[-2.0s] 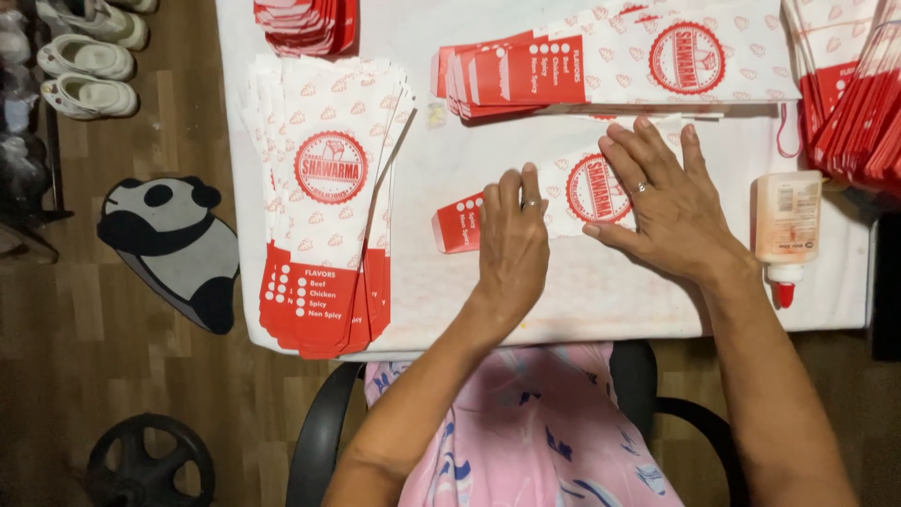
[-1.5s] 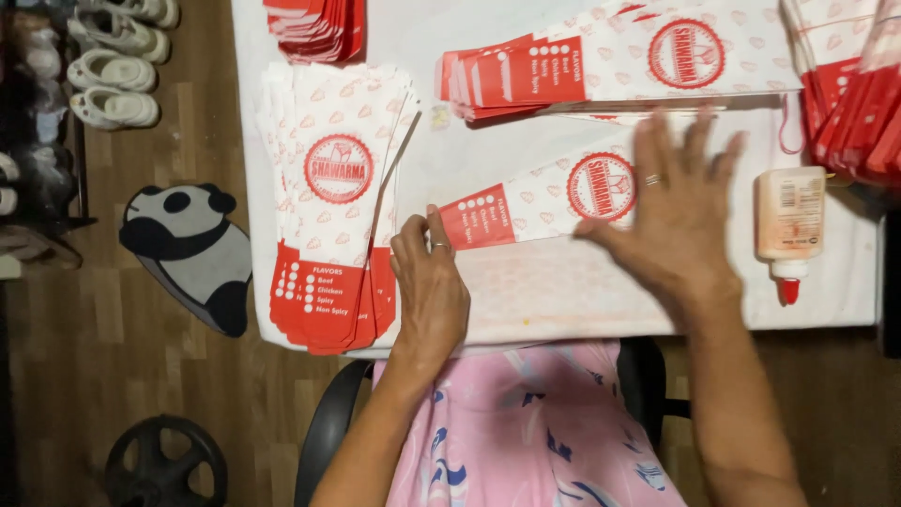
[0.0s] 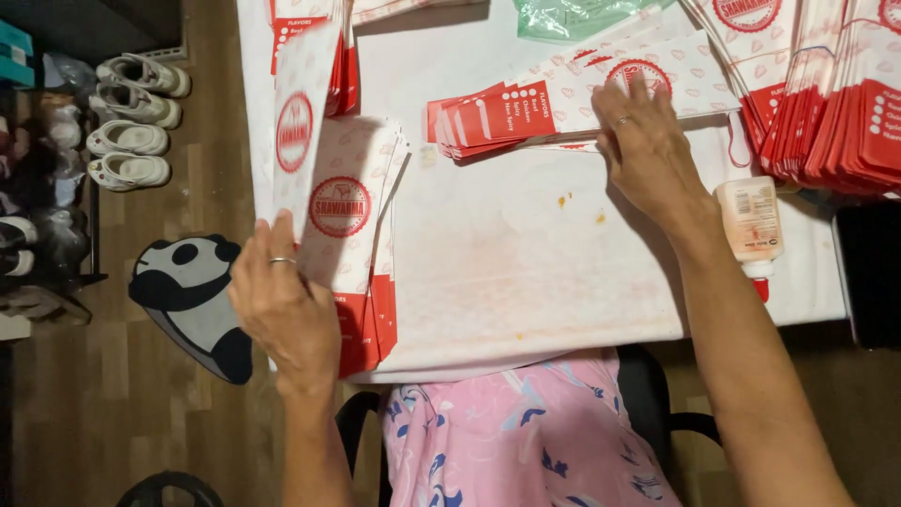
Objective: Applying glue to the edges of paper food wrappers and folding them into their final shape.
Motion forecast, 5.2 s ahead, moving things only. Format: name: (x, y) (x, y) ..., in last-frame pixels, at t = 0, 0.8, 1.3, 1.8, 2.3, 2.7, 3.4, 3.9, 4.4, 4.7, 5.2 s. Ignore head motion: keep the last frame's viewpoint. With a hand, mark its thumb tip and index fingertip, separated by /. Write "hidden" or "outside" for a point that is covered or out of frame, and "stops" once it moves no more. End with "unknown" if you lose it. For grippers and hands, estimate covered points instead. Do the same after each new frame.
glue bottle with red tip: (752, 225) (750, 231) (859, 252) (834, 255) (836, 258) (831, 259) (798, 229) (749, 226) (574, 262) (548, 260) (749, 223)
red and white shawarma wrapper: (297, 134) (304, 209) stops
red and white shawarma wrapper: (605, 96) (576, 218) (580, 220) (580, 219) (581, 221) (582, 218) (594, 216) (585, 210) (580, 205) (580, 205) (575, 222)
left hand: (285, 275)/(280, 216) (521, 258)/(519, 251) (532, 259)/(525, 253) (555, 253)/(536, 236) (578, 262)/(555, 233) (569, 246)/(560, 231) (549, 209)/(526, 230) (544, 199)/(520, 223) (534, 189)/(531, 211) (538, 195)/(531, 215) (502, 280)/(500, 268)
right hand: (606, 134)/(598, 95) (739, 239)/(773, 217) (839, 250)/(895, 216) (822, 243)/(872, 232) (825, 245)/(880, 230) (814, 247)/(861, 243) (776, 214)/(837, 210) (730, 218)/(780, 207) (561, 272)/(590, 260) (537, 268)/(557, 261) (771, 217)/(799, 187)

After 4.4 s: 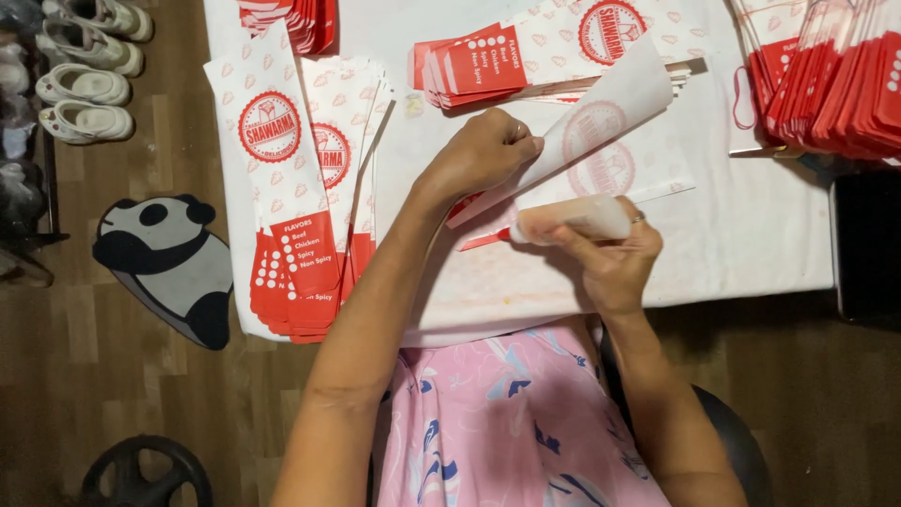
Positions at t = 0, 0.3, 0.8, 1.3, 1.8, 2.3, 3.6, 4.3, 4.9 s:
glue bottle with red tip: (567, 223) (541, 220) (750, 186) (761, 194) stops
red and white shawarma wrapper: (577, 162) (578, 160) (573, 176) (569, 177) (571, 177) (572, 175) (566, 176) (566, 176) (300, 65)
left hand: (529, 144)/(524, 169) (533, 150)/(525, 173) (492, 239)/(490, 226) (477, 224)/(483, 210) (476, 223)/(484, 217) (477, 220)/(503, 213) (431, 240)/(431, 181) (506, 214)/(481, 172) (244, 217)/(248, 124)
right hand: (553, 233)/(584, 220) (529, 228)/(550, 220) (773, 179)/(805, 148) (648, 206)/(643, 201) (653, 200)/(649, 199) (630, 191)/(628, 187) (636, 140)/(680, 94) (527, 251)/(567, 177) (621, 103)/(627, 56)

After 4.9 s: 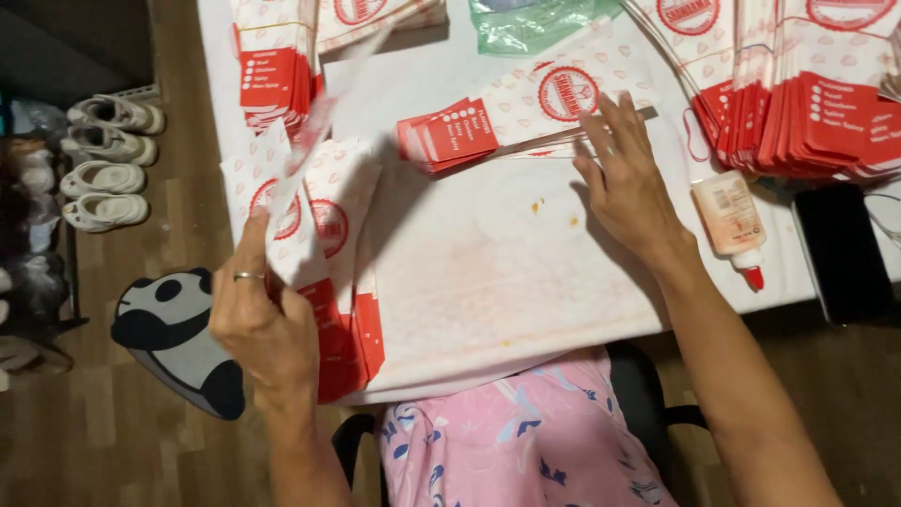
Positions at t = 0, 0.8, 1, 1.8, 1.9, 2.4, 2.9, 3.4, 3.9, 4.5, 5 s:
glue bottle with red tip: (729, 221) (715, 201) (733, 222) (658, 236) (667, 235) (742, 210) (612, 237) (511, 259) (764, 210) (705, 207) (707, 209)
red and white shawarma wrapper: (298, 162) (299, 235) stops
red and white shawarma wrapper: (542, 106) (543, 221) (543, 220) (547, 216) (546, 215) (550, 214) (546, 207) (546, 203) (550, 210) (546, 219) (539, 215)
left hand: (257, 295)/(257, 217) (505, 270)/(501, 255) (497, 260)/(496, 256) (491, 233)/(482, 244) (491, 233)/(482, 244) (492, 229)/(482, 243) (490, 223)/(478, 237) (480, 220)/(478, 230) (490, 226)/(479, 240) (497, 265)/(501, 258) (462, 256)/(467, 248)
right hand: (584, 155)/(582, 117) (694, 212)/(718, 186) (703, 247)/(759, 206) (638, 241)/(668, 231) (645, 238)/(668, 229) (719, 204)/(761, 193) (596, 243)/(605, 237) (495, 276)/(513, 261) (744, 201)/(791, 190) (721, 193)/(746, 172) (623, 236)/(617, 234)

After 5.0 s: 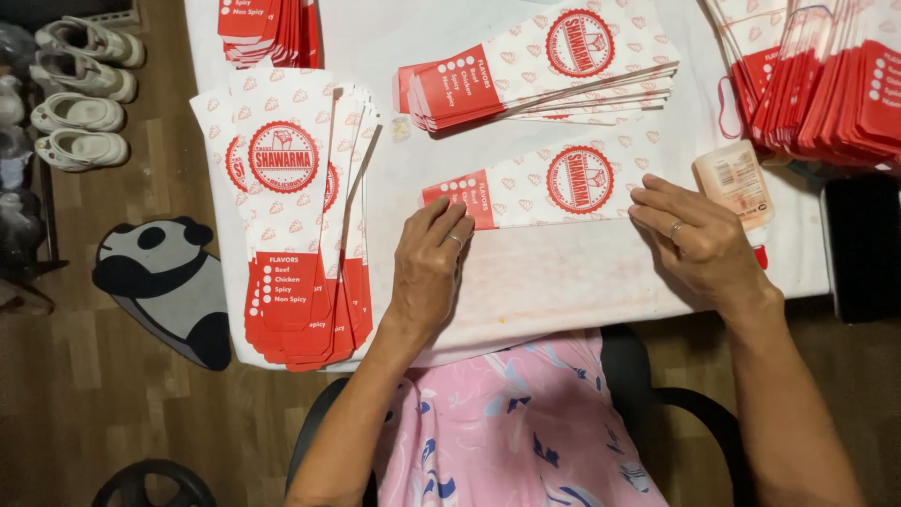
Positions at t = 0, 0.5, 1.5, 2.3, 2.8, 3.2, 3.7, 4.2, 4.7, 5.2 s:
red and white shawarma wrapper: (549, 187) (551, 187) (548, 185) (543, 187) (551, 184) (544, 191) (533, 222) (545, 271) (401, 221) (305, 201)
red and white shawarma wrapper: (546, 58) (546, 58) (546, 58) (546, 58) (546, 58) (546, 58) (546, 58) (543, 54) (573, 114) (537, 203)
left hand: (462, 226)/(469, 218) (464, 225)/(470, 220) (476, 234)/(501, 224) (471, 213)/(450, 178) (497, 215)/(489, 175) (497, 221)/(488, 181) (539, 328)/(514, 237) (515, 346)/(501, 299) (360, 263)/(323, 218) (439, 233)/(441, 221)
right hand: (638, 217)/(633, 214) (640, 209)/(636, 211) (516, 215)/(508, 197) (558, 217)/(572, 139) (471, 255)/(496, 176) (565, 197)/(643, 121) (622, 215)/(670, 157) (579, 92)/(563, 38) (604, 136)/(588, 123) (731, 206)/(779, 168)

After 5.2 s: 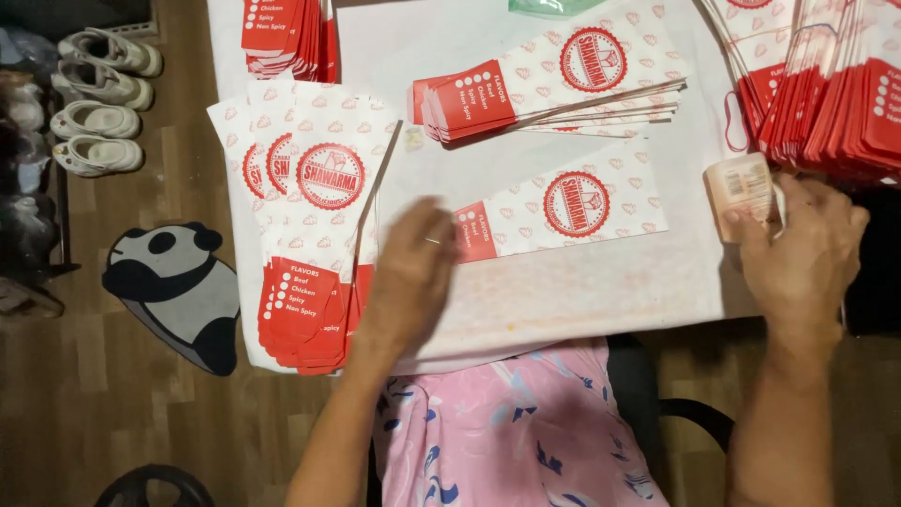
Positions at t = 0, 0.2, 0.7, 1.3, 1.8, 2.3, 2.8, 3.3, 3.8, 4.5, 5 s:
glue bottle with red tip: (742, 201) (744, 216) (752, 222) (782, 197) (712, 198) (544, 233) (653, 204) (760, 201) (732, 202) stops
red and white shawarma wrapper: (546, 213) (545, 213) (550, 198) (554, 195) (552, 192) (545, 180) (538, 176) (548, 188) (544, 201) stops
left hand: (451, 242)/(452, 230) (495, 255)/(493, 237) (489, 228)/(480, 240) (476, 211)/(469, 221) (474, 208)/(468, 223) (464, 198)/(470, 209) (459, 200)/(458, 219) (466, 205)/(463, 225) (497, 256)/(505, 234) (516, 264)/(518, 233) (515, 265)/(515, 236)
right hand: (736, 216)/(783, 180) (728, 226)/(753, 196) (733, 220)/(781, 207) (759, 183)/(814, 182) (700, 196)/(747, 180) (534, 246)/(560, 235) (647, 200)/(673, 207) (740, 190)/(787, 189) (736, 185)/(757, 170) (548, 289)/(554, 225) (549, 282)/(553, 228)

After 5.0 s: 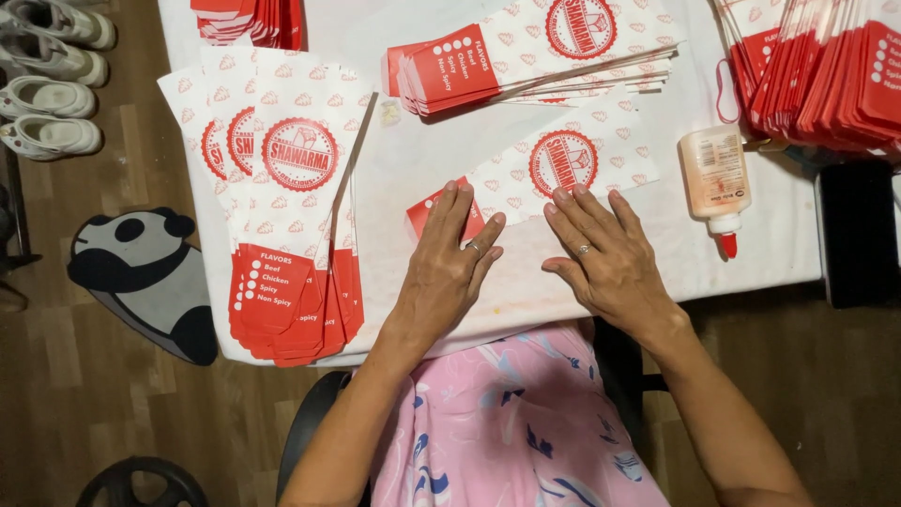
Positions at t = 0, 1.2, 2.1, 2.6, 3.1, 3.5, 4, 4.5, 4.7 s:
glue bottle with red tip: (715, 182) (715, 182) (715, 182) (715, 182) (715, 182) (715, 182) (728, 162) (788, 178) (760, 174)
red and white shawarma wrapper: (535, 177) (536, 181) (533, 179) (532, 180) (529, 192) (222, 133) (292, 181) stops
red and white shawarma wrapper: (545, 41) (545, 41) (545, 41) (545, 41) (545, 41) (544, 45) (539, 162) (541, 160) (547, 159)
left hand: (503, 246)/(503, 216) (449, 280)/(439, 254) (473, 289)/(397, 227) (483, 280)/(397, 239) (482, 216)/(470, 203) (190, 221)/(184, 177) (451, 225)/(447, 202) (481, 211)/(474, 207) (472, 187)/(464, 188)
right hand: (538, 264)/(542, 207) (575, 164)/(585, 106) (567, 176)/(583, 101) (568, 176)/(584, 102) (602, 122)/(618, 88) (561, 74)/(548, 59) (693, 161)/(691, 164) (763, 190)/(790, 169) (747, 175)/(781, 161)

